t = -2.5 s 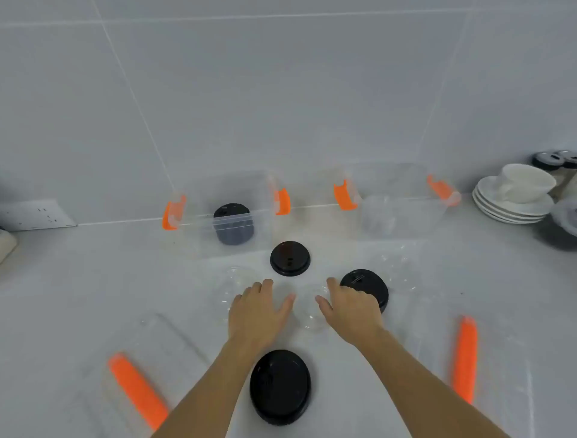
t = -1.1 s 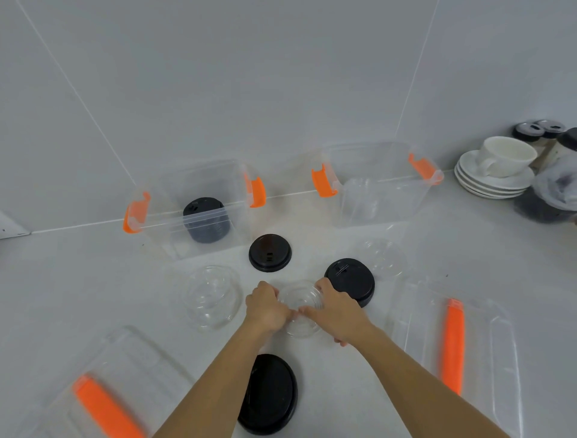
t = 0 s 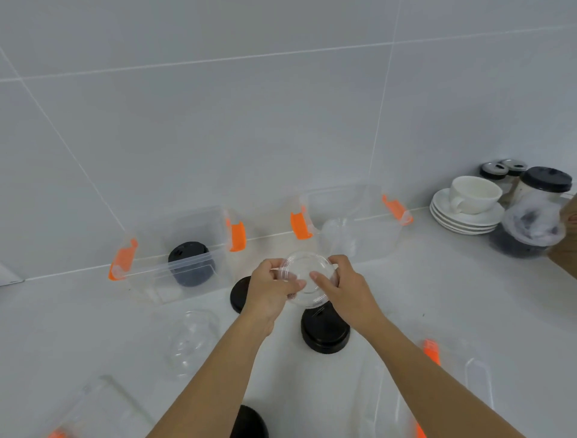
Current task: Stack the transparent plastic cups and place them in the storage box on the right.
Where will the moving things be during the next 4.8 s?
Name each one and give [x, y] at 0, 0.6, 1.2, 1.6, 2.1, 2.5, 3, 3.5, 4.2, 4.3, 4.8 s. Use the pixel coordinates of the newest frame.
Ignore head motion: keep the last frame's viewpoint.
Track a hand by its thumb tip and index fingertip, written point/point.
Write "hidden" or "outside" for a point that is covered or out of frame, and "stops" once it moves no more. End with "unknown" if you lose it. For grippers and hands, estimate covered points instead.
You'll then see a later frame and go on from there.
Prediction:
transparent plastic cup stack: [307, 278] [367, 273] [362, 291] [360, 298] [361, 285] [339, 264] [256, 279] [184, 308] [190, 324] [191, 324] [190, 340]
left hand: [304, 282]/[291, 264] [348, 263]/[342, 262] [342, 280]/[334, 282] [355, 300]/[335, 297] [354, 289]/[335, 272] [329, 248]/[319, 250] [242, 262]/[236, 267] [169, 294]/[168, 300] [179, 307]/[177, 322] [176, 308]/[177, 321] [177, 322]/[174, 327]
right hand: [312, 270]/[323, 260] [371, 266]/[377, 266] [362, 284]/[381, 292] [359, 292]/[369, 288] [360, 281]/[368, 268] [338, 256]/[342, 243] [255, 270]/[262, 257] [179, 302]/[195, 292] [184, 315]/[208, 301] [183, 316]/[204, 308] [190, 331]/[205, 334]

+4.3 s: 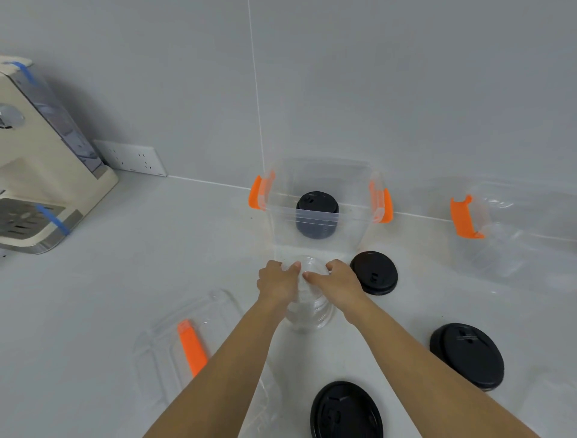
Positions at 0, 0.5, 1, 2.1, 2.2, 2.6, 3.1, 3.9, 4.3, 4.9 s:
transparent plastic cup stack: [307, 281] [306, 297] [306, 303] [338, 258] [359, 246] [481, 191] [562, 189] [524, 230] [525, 235] [519, 236]
left hand: [296, 259]/[287, 269] [295, 273]/[286, 274] [307, 304]/[286, 296] [343, 264]/[323, 250] [362, 252]/[342, 238] [487, 195]/[451, 179] [576, 188]/[538, 185] [528, 229]/[505, 225] [533, 232]/[504, 228] [549, 188]/[548, 190]
right hand: [304, 271]/[320, 269] [307, 288]/[323, 299] [305, 290]/[325, 289] [348, 247]/[351, 241] [369, 235]/[372, 230] [497, 179]/[491, 181] [576, 175]/[563, 190] [527, 218]/[529, 226] [527, 228]/[522, 234] [549, 205]/[551, 200]

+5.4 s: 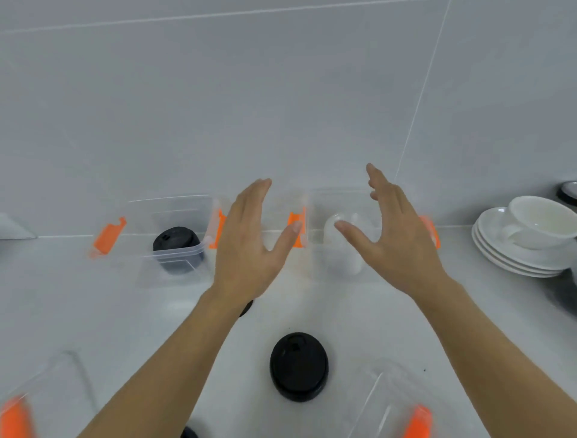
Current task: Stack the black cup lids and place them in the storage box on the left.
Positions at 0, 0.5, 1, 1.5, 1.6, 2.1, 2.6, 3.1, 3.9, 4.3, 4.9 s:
black cup lid stack: [299, 366] [299, 366] [296, 372] [294, 374] [291, 370] [207, 365] outside outside outside outside [192, 330]
left hand: [297, 220]/[269, 179] [294, 344]/[268, 289] [302, 376]/[272, 330] [302, 388]/[285, 348] [297, 383]/[279, 341] [201, 370]/[197, 332] [99, 433]/[94, 409] outside outside outside/[143, 414] [191, 322]/[180, 309]
right hand: [335, 222]/[367, 161] [302, 397]/[315, 306] [295, 409]/[303, 324] [296, 405]/[294, 334] [298, 404]/[292, 331] [212, 405]/[211, 314] outside/[113, 378] outside/[131, 423] outside/[140, 423] outside/[146, 403] [178, 377]/[200, 298]

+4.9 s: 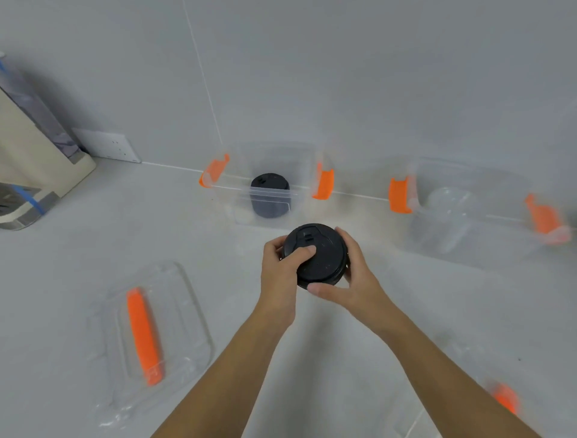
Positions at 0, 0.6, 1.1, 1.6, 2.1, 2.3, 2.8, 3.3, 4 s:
black cup lid stack: [316, 255] [322, 225] [322, 231] [317, 235] [299, 223] [276, 180] [245, 81] [264, 148] [266, 162]
left hand: [312, 248]/[297, 237] [324, 222]/[310, 218] [325, 223]/[310, 223] [320, 231]/[308, 225] [304, 211]/[293, 209] [283, 168]/[274, 167] [259, 75]/[253, 75] [273, 137]/[267, 144] [273, 154]/[269, 162]
right hand: [305, 289]/[325, 229] [327, 220]/[330, 212] [326, 224]/[332, 217] [320, 231]/[327, 223] [308, 213]/[312, 210] [289, 172]/[293, 168] [267, 77]/[274, 75] [277, 137]/[280, 145] [273, 152]/[283, 161]

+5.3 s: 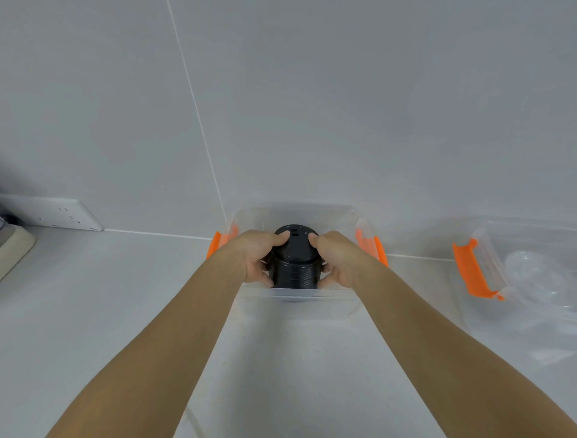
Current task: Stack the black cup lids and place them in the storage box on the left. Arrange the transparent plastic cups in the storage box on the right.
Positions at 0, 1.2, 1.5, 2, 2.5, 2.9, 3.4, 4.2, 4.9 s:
transparent plastic cup stack: [538, 280] [538, 280] [538, 280] [538, 280] [538, 280] [538, 280] [554, 285] [536, 286] [528, 280]
left hand: [291, 238]/[288, 247] [287, 239]/[283, 244] [289, 198]/[274, 210] [346, 156]/[312, 121] outside/[505, 147] outside/[576, 201] [542, 263]/[492, 244] [518, 278]/[537, 282] [519, 276]/[521, 277]
right hand: [309, 236]/[302, 246] [307, 234]/[308, 240] [317, 218]/[325, 218] [413, 162]/[444, 131] outside outside [562, 253]/[537, 264] [542, 266]/[527, 283] [543, 263]/[528, 274]

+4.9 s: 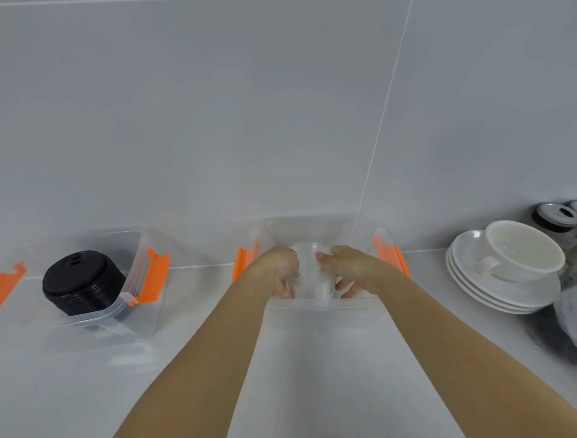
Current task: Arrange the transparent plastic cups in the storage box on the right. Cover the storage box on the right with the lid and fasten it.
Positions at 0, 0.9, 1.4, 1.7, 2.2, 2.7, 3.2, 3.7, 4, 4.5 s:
clear box lid with orange handle: hidden outside outside outside outside outside outside [340, 385] [361, 305] [334, 245]
left hand: [296, 270]/[302, 270] [308, 204]/[288, 191] [305, 264]/[249, 167] outside/[284, 300] outside outside outside outside/[272, 417] outside/[208, 399] [239, 333]/[214, 282]
right hand: [318, 254]/[322, 265] [338, 214]/[353, 202] [380, 261]/[455, 160] outside/[555, 320] outside outside outside outside [441, 431]/[461, 424] [400, 328]/[420, 333]

